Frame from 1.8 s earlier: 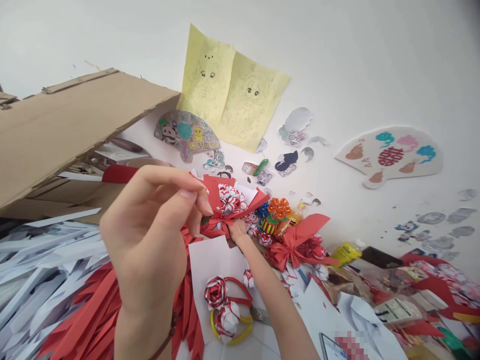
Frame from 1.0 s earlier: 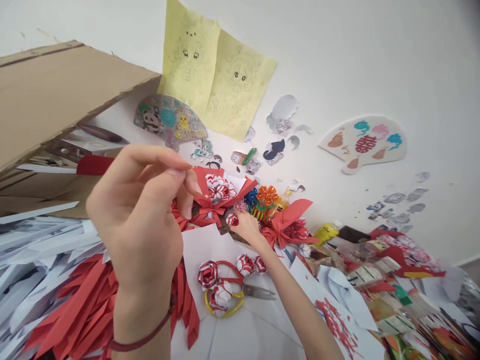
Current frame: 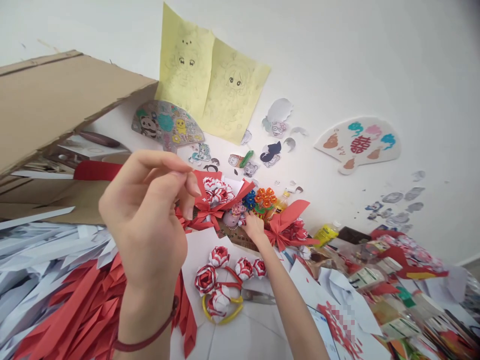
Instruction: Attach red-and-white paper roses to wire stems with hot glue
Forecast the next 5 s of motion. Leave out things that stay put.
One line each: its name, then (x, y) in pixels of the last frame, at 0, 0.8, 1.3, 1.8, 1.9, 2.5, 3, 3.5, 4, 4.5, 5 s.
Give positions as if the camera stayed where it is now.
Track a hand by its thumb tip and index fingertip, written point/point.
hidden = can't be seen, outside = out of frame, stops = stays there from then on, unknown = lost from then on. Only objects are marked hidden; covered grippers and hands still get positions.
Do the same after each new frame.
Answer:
red-and-white paper rose: hidden (256, 212) (265, 204) (260, 204) (259, 203) (259, 204) (240, 258) (229, 276) stops
red-and-white paper rose: hidden hidden hidden hidden hidden hidden hidden (254, 228) (253, 222) (252, 215) (273, 207)
left hand: (183, 179)/(188, 173) (245, 210)/(259, 205) (269, 220)/(273, 192) (262, 213)/(265, 190) (260, 214)/(265, 191) (257, 218)/(260, 185) (240, 201)/(240, 194) (233, 200)/(234, 201) (208, 180)/(214, 177) (229, 199)/(232, 196) (253, 213)/(257, 188)
right hand: (243, 225)/(244, 215) (248, 212)/(253, 205) (279, 213)/(288, 192) (262, 218)/(270, 192) (261, 218)/(268, 192) (258, 217)/(268, 190) (245, 271)/(238, 250) (259, 229)/(256, 226) (246, 226)/(251, 222) (248, 219)/(253, 205) (263, 215)/(289, 185)

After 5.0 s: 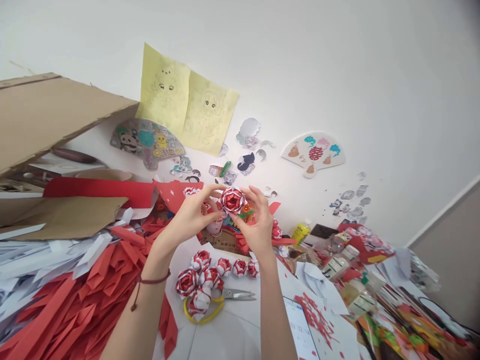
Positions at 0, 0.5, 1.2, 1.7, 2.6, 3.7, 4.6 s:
red-and-white paper rose: (233, 201) (233, 208) (241, 251) (230, 289) stops
small red-and-white paper rose: (253, 269) (253, 269) (253, 269) (253, 269) (243, 262) (218, 244) (215, 253)
left hand: (224, 211)/(227, 190) (227, 220)/(229, 199) (202, 237)/(206, 228) (199, 233)/(198, 228) (186, 244)/(187, 229) (178, 239)/(179, 231) (190, 246)/(196, 239)
right hand: (232, 212)/(249, 186) (229, 220)/(240, 193) (242, 260)/(238, 242) (237, 259)/(234, 247) (249, 265)/(239, 252) (220, 245)/(218, 238) (239, 273)/(236, 264)

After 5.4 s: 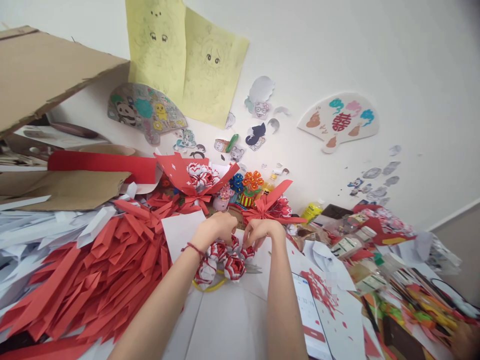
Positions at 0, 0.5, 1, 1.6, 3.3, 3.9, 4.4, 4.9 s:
left hand: (230, 247)/(234, 234) (222, 234)/(222, 225) (199, 234)/(206, 230) (204, 233)/(208, 226) (215, 226)/(219, 224) (212, 224)/(220, 218) (207, 221)/(212, 218) (214, 230)/(223, 225)
right hand: (245, 252)/(244, 246) (237, 244)/(239, 240) (233, 249)/(229, 237) (235, 243)/(230, 232) (226, 245)/(227, 234) (237, 233)/(238, 225) (235, 284)/(234, 262) (230, 282)/(233, 260)

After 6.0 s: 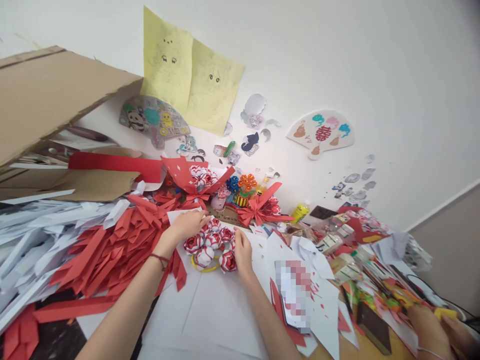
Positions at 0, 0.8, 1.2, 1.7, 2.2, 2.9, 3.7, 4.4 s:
red-and-white paper rose: hidden (214, 229) (215, 227) (216, 228) (216, 228) (202, 230) stops
small red-and-white paper rose: hidden hidden hidden (231, 245) (230, 245) (236, 256) stops
left hand: (209, 217)/(208, 217) (212, 219)/(214, 220) (212, 219)/(213, 221) (212, 219)/(215, 222) (211, 216)/(215, 223) (207, 208)/(210, 212) (208, 258)/(213, 250) (194, 273)/(193, 247)
right hand: (238, 231)/(233, 228) (237, 232)/(230, 228) (238, 231)/(230, 227) (240, 239)/(234, 232) (239, 238)/(233, 232) (247, 237)/(241, 232) (239, 290)/(231, 295) (237, 307)/(228, 307)

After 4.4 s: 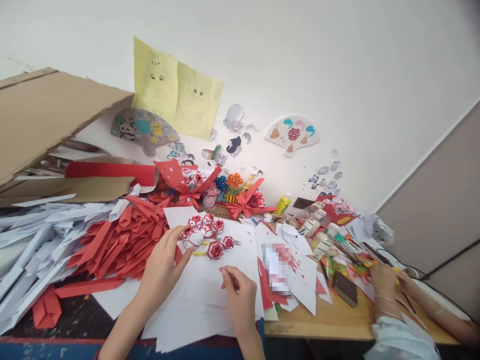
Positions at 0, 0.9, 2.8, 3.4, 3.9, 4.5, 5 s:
mostly white paper rose: (196, 237) (237, 232) stops
left hand: (190, 245)/(188, 226) (200, 246)/(207, 246) (132, 205)/(134, 200) (138, 221)/(143, 211) (91, 201)/(97, 195) (138, 238)/(155, 230) (155, 236)/(169, 235)
right hand: (226, 267)/(220, 271) (247, 254)/(243, 256) unknown

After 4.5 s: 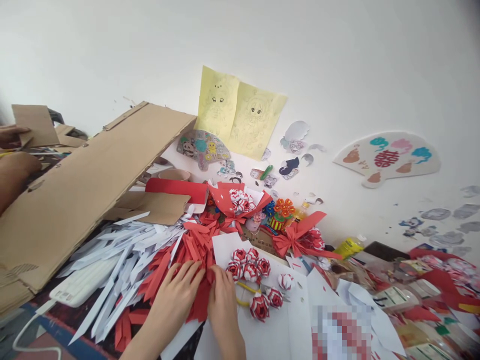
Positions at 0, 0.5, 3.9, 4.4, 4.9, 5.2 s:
thin wire stem: hidden hidden hidden (267, 228) (262, 287) (256, 292)
left hand: (190, 281)/(204, 271) (205, 283)/(216, 281) (231, 238)/(231, 243) (254, 224)/(260, 229) (242, 275)/(244, 273) (240, 280)/(242, 289)
right hand: (219, 287)/(210, 268) (229, 285)/(226, 264) (232, 284)/(231, 266) (232, 278)/(230, 266) (279, 292)/(270, 278) (276, 294)/(261, 295)

